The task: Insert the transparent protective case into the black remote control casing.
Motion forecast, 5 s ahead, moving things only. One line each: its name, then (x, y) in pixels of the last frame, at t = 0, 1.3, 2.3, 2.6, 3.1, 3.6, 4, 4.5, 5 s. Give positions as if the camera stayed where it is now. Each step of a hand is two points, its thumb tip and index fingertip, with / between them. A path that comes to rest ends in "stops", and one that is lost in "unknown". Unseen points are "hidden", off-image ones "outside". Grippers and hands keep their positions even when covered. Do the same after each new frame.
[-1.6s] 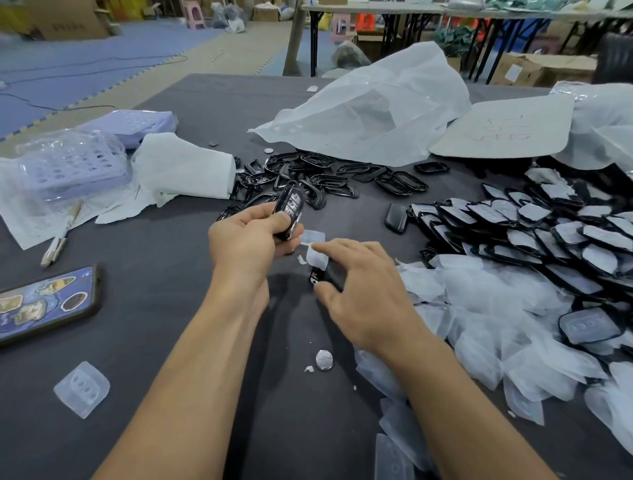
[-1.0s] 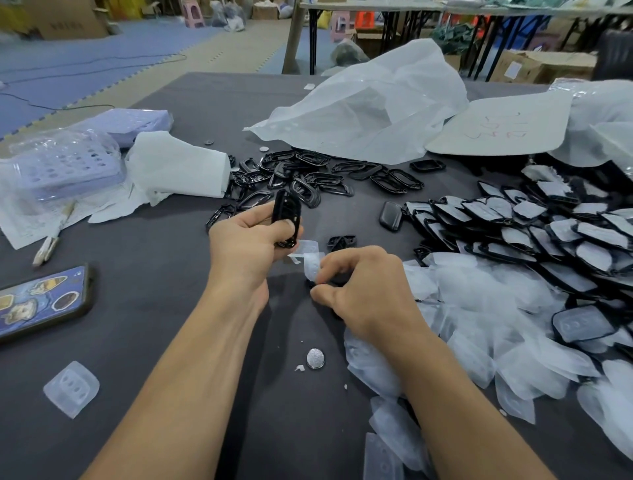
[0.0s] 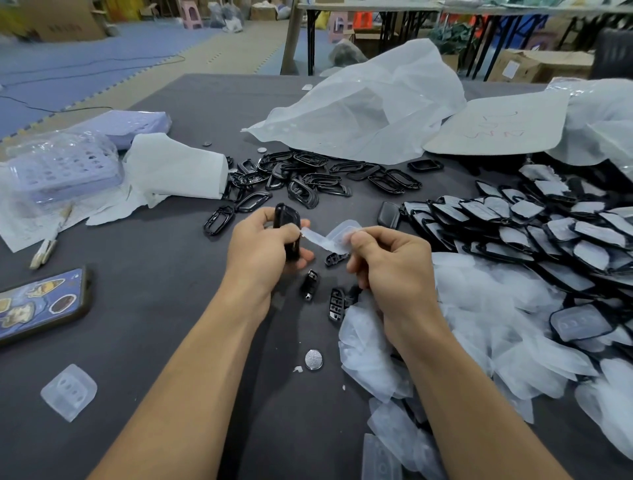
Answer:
black remote casing with buttons: (287, 231) (299, 230) (360, 253) (357, 252) (345, 235) (356, 230) (339, 241) (341, 244) (324, 225)
transparent protective case: (333, 238) (346, 240) (354, 250) (357, 248) (346, 232) (356, 226) (338, 239) (339, 243) (324, 225)
left hand: (292, 233)/(295, 224) (301, 242)/(310, 222) (355, 276)/(371, 240) (356, 254)/(374, 240) (344, 243)/(353, 230) (348, 241)/(362, 225) (334, 233)/(333, 224) (333, 233)/(333, 229) (311, 217)/(310, 214)
right hand: (354, 236)/(343, 246) (349, 245)/(348, 222) (358, 236)/(366, 241) (361, 233)/(369, 239) (357, 233)/(362, 239) (364, 232)/(360, 232) (346, 239)/(348, 241) (348, 235)/(342, 239) (345, 244)/(339, 239)

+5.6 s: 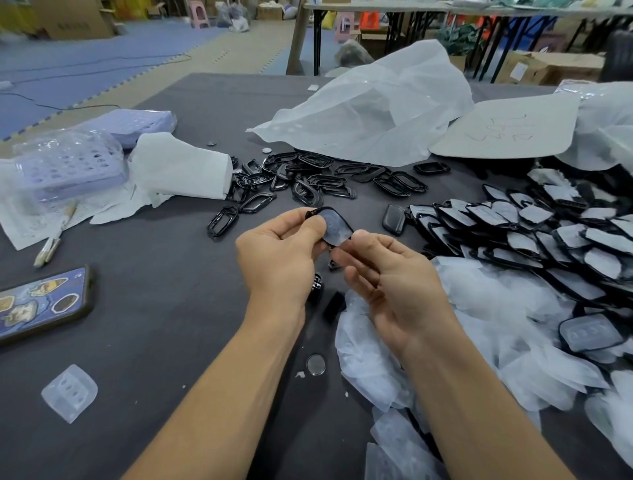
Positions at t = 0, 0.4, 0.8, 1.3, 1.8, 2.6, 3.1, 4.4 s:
black remote casing with buttons: (332, 228) (345, 230) (337, 229) (344, 231) (342, 230) (344, 229) (353, 236) (355, 249)
transparent protective case: (334, 228) (350, 234) (340, 233) (349, 235) (348, 232) (345, 229) (352, 236) (355, 249)
left hand: (320, 222)/(321, 216) (339, 223)/(343, 212) (329, 223)/(334, 215) (340, 224)/(343, 212) (335, 225)/(338, 218) (329, 226)/(328, 223) (321, 255)/(352, 229) (346, 241)/(351, 240)
right hand: (348, 235)/(353, 238) (351, 244)/(374, 237) (338, 252)/(339, 241) (347, 258)/(363, 257) (352, 243)/(365, 238) (353, 245)/(358, 228) (371, 242)/(362, 232) (360, 240)/(358, 244)

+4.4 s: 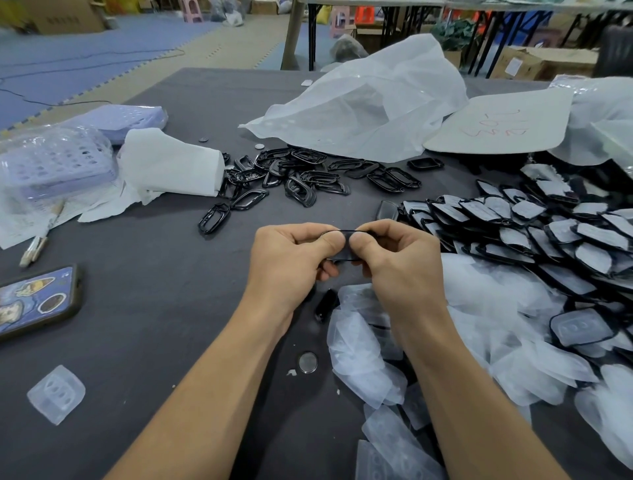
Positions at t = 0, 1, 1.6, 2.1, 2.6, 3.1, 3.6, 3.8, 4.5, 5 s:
black remote casing frame: (214, 220) (214, 220) (214, 220) (214, 220) (224, 194) (263, 231) (264, 227) (264, 226) (294, 236) (292, 242)
black button panel: (387, 211) (387, 211) (387, 211) (387, 211) (387, 211) (382, 207) (365, 209) (358, 210) hidden hidden
left hand: (338, 238)/(343, 236) (325, 241)/(338, 242) (332, 252)/(344, 251) (328, 257)/(340, 242) (240, 226)/(232, 192) (260, 241)/(274, 215) (260, 238)/(266, 213) (264, 239)/(271, 214) (293, 234)/(275, 196) (282, 239)/(290, 237)
right hand: (352, 237)/(350, 241) (355, 244)/(347, 226) (353, 246)/(345, 229) (343, 268)/(340, 236) (394, 253)/(396, 209) (379, 241)/(377, 209) (397, 214)/(387, 216) (389, 218)/(369, 222) (350, 238)/(333, 236) (350, 262)/(358, 284)

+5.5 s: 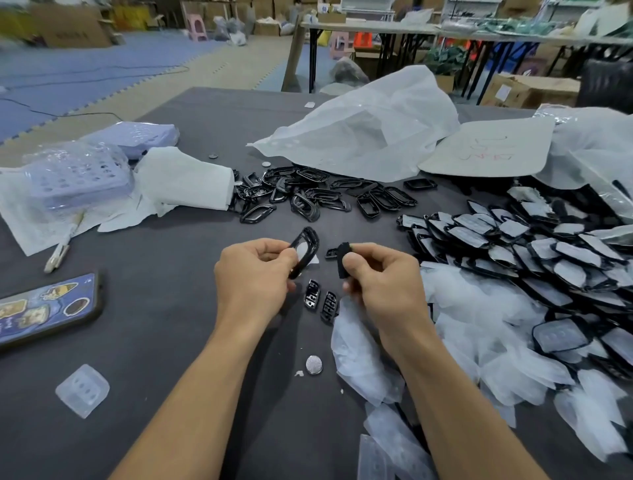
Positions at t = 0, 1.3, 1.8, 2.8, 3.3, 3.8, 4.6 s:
black remote casing frame: (302, 252) (327, 250) (330, 263) (337, 258) (331, 265) (333, 268) (312, 253)
black button panel: (344, 260) (342, 243) (332, 262) (337, 259) (332, 266) (333, 268) (315, 253)
left hand: (294, 249)/(295, 251) (308, 260)/(320, 246) (314, 265)/(331, 250) (330, 261)/(336, 244) (322, 266)/(328, 251) (325, 265)/(336, 246) (302, 249)/(312, 247)
right hand: (346, 259)/(339, 256) (356, 244)/(364, 248) (341, 255)/(342, 256) (348, 247)/(355, 255) (335, 266)/(337, 272) (339, 273)/(340, 276) (354, 312)/(356, 304)

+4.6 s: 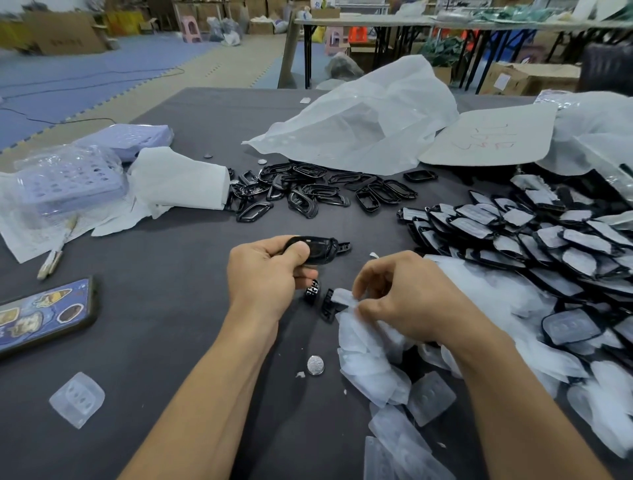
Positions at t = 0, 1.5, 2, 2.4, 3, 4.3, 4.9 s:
black remote casing frame: (311, 250) (324, 262) (329, 252) (314, 248) (335, 260) stops
black button panel: (314, 250) hidden (331, 253) (318, 249) hidden (334, 260) (335, 262)
transparent protective case: (346, 299) (347, 260) (346, 256) (350, 251) (342, 259) (389, 239) (374, 252)
left hand: (301, 247)/(311, 244) (328, 250)/(338, 247) (329, 244)/(339, 238) (313, 242)/(308, 216) (319, 270)/(348, 249) (323, 268)/(336, 249) (325, 270)/(338, 245)
right hand: (357, 310)/(358, 301) (356, 235)/(348, 267) (348, 261)/(358, 277) (348, 250)/(349, 252) (348, 254)/(346, 254) (382, 238)/(391, 233) (339, 261)/(366, 256)

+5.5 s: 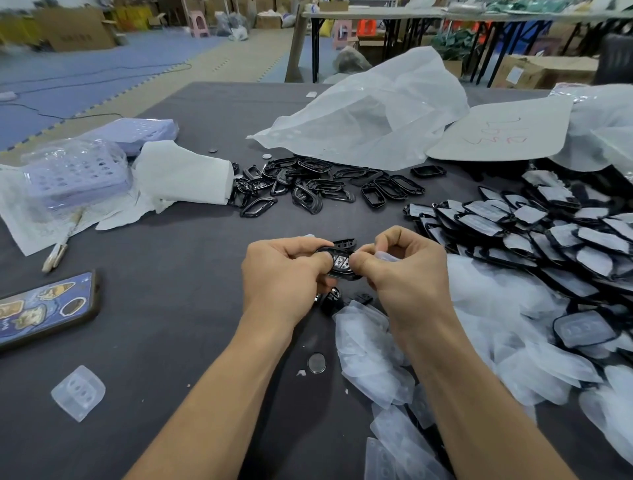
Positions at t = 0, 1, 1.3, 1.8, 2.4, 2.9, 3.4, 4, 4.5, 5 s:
transparent protective case: (387, 257) (382, 250) (381, 248) (370, 243) (343, 265) (345, 258) stops
left hand: (328, 257)/(339, 243) (318, 260)/(320, 240) (320, 260)/(320, 240) (322, 259)/(327, 240) (343, 255)/(350, 246) (342, 278)/(363, 252) (337, 259)/(355, 252) (337, 260)/(350, 257) (332, 253)/(350, 245) (329, 257)/(341, 250)
right hand: (352, 262)/(375, 256) (358, 263)/(357, 246) (353, 269)/(356, 274) (363, 243)/(359, 240) (339, 257)/(341, 257) (343, 255)/(362, 255) (349, 258)/(354, 256) (354, 255)/(353, 252) (359, 251)/(353, 247) (372, 257)/(349, 244)

